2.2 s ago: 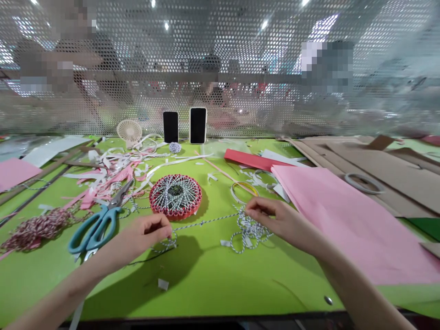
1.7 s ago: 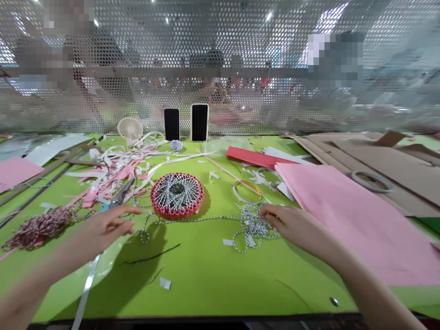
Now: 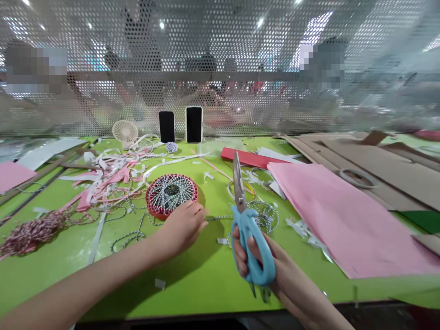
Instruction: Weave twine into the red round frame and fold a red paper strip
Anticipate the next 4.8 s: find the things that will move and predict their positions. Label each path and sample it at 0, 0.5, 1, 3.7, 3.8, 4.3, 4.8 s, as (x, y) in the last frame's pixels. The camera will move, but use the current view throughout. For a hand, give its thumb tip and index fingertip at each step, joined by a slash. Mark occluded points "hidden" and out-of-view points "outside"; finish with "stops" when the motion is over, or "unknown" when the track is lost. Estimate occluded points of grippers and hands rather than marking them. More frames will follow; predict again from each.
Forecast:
blue-handled scissors: (246, 225) (240, 246) (234, 266) (253, 263) (255, 237) (236, 199) (243, 204)
length of black-and-white twine: (134, 236) (140, 227) (139, 227) (149, 227) (149, 227) (149, 226) (184, 226)
left hand: (205, 220)/(208, 213) (203, 201)/(200, 206) (198, 206)/(196, 211) (106, 168)/(102, 177) (110, 174)/(111, 183) (167, 224)/(173, 229) (165, 225)/(173, 228)

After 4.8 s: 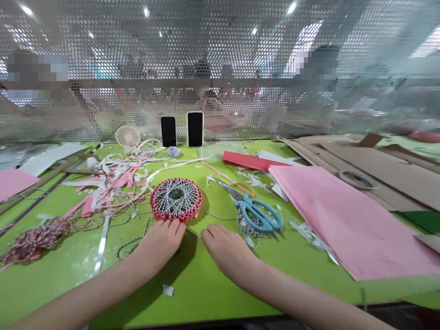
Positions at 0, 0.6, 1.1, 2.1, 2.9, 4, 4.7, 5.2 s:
red paper strip: (250, 161) (247, 160) (239, 124) (221, 169) (216, 202) (210, 251) (197, 225) (200, 224)
length of black-and-white twine: (189, 230) (179, 239) (180, 241) (127, 244) stops
left hand: (170, 229)/(178, 233) (163, 241)/(169, 246) (174, 235)/(175, 239) (187, 210)/(187, 219) (183, 216)/(189, 213) (184, 225)/(194, 232) (176, 212)/(183, 213) (189, 215)/(187, 208)
right hand: (212, 242)/(206, 244) (247, 168)/(247, 167) (248, 129)/(244, 137) (245, 146)/(243, 143) (250, 169)/(258, 162) (208, 213)/(204, 209) (210, 225)/(209, 189) (210, 212)/(214, 201)

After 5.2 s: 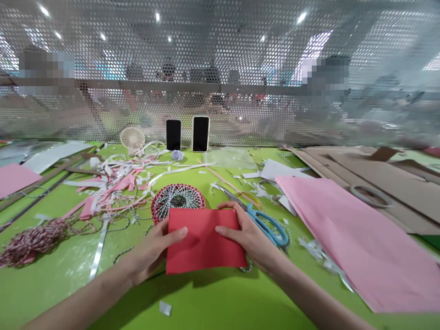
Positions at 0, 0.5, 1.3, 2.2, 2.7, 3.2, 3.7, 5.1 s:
red paper strip: (205, 240) (202, 245) (198, 236) (190, 227) (187, 223) (185, 219) (197, 235) (198, 231)
left hand: (193, 227)/(190, 217) (194, 234)/(193, 215) (189, 222)/(183, 201) (183, 218)/(178, 202) (177, 213)/(173, 198) (178, 214)/(176, 206) (188, 224)/(187, 220) (188, 222)/(188, 216)
right hand: (215, 225)/(219, 211) (214, 228)/(217, 215) (228, 208)/(226, 222) (220, 218)/(237, 234) (217, 225)/(226, 236) (217, 223)/(219, 229) (228, 211)/(232, 227) (228, 211)/(239, 228)

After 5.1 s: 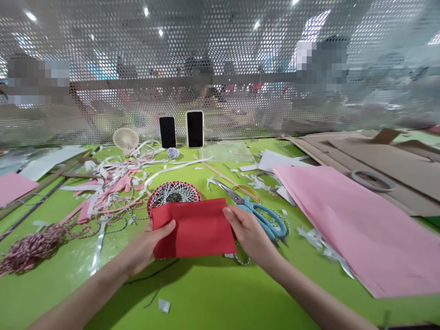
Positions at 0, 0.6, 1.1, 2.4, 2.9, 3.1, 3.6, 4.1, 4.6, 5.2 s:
blue-handled scissors: (257, 213) (257, 213) (257, 213) (175, 224) hidden hidden hidden hidden hidden hidden
red paper strip: (195, 228) (189, 223) (195, 197) (193, 214) (193, 214) (193, 214) (194, 203) (186, 207) (223, 178) (198, 213)
left hand: (181, 220)/(184, 214) (172, 213)/(176, 208) (142, 187)/(148, 178) (186, 229)/(188, 216) unknown
right hand: (222, 206)/(233, 224) (216, 213)/(230, 229) (223, 207)/(235, 222) (181, 266)/(178, 243) (225, 228)/(215, 218) (226, 220)/(218, 207) (222, 202)/(223, 200) (210, 226)/(210, 225) (235, 196)/(235, 195) (211, 241)/(208, 234)

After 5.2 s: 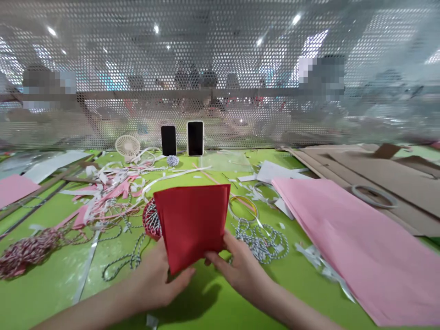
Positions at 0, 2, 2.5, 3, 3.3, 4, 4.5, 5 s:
red paper strip: (193, 223) (190, 231) (187, 291) (232, 218) (220, 204) (218, 208) stops
red round woven frame: (153, 218) (153, 218) (153, 218) (153, 218) (153, 218) (153, 218) (172, 215) (171, 212)
length of black-and-white twine: (127, 258) (127, 258) (127, 258) (127, 258) (127, 258) (171, 268) (156, 248) (154, 251)
left hand: (191, 264)/(198, 254) (193, 267)/(193, 260) (188, 266)/(195, 268) (180, 240)/(180, 242) (153, 262)/(149, 268) (170, 240)/(170, 241) (154, 208)/(153, 199) (150, 209)/(158, 197)
right hand: (205, 253)/(202, 246) (204, 265)/(200, 259) (207, 264)/(195, 268) (236, 218)/(230, 217) (246, 212)/(239, 198) (206, 256)/(200, 263) (217, 232)/(216, 234) (219, 228)/(218, 230)

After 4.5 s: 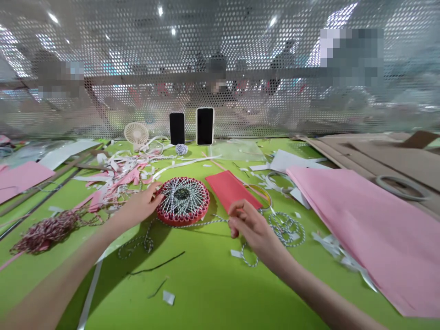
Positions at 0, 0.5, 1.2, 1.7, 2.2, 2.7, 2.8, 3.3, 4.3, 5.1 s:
red round woven frame: (182, 200) (182, 197) (185, 187) (201, 195) (205, 197) (208, 199) (208, 204) (198, 191) (197, 197) (205, 200)
length of black-and-white twine: (172, 227) (172, 228) (195, 243) (186, 250) (187, 249) (171, 247) (171, 247) (189, 236) (184, 241) (176, 243)
left hand: (165, 193)/(163, 185) (161, 194)/(168, 183) (180, 204)/(178, 210) (172, 201)/(176, 182) (172, 198)/(170, 174) (183, 202)/(184, 196) (183, 203)/(185, 197) (182, 204)/(180, 196) (176, 197)/(176, 190) (183, 208)/(180, 197)
right hand: (231, 216)/(230, 218) (234, 212)/(233, 214) (233, 219)/(229, 221) (234, 219)/(235, 220) (236, 206)/(238, 209) (245, 200)/(245, 202) (241, 203)/(241, 204) (225, 215)/(227, 218) (233, 206)/(233, 209) (243, 199)/(243, 201)

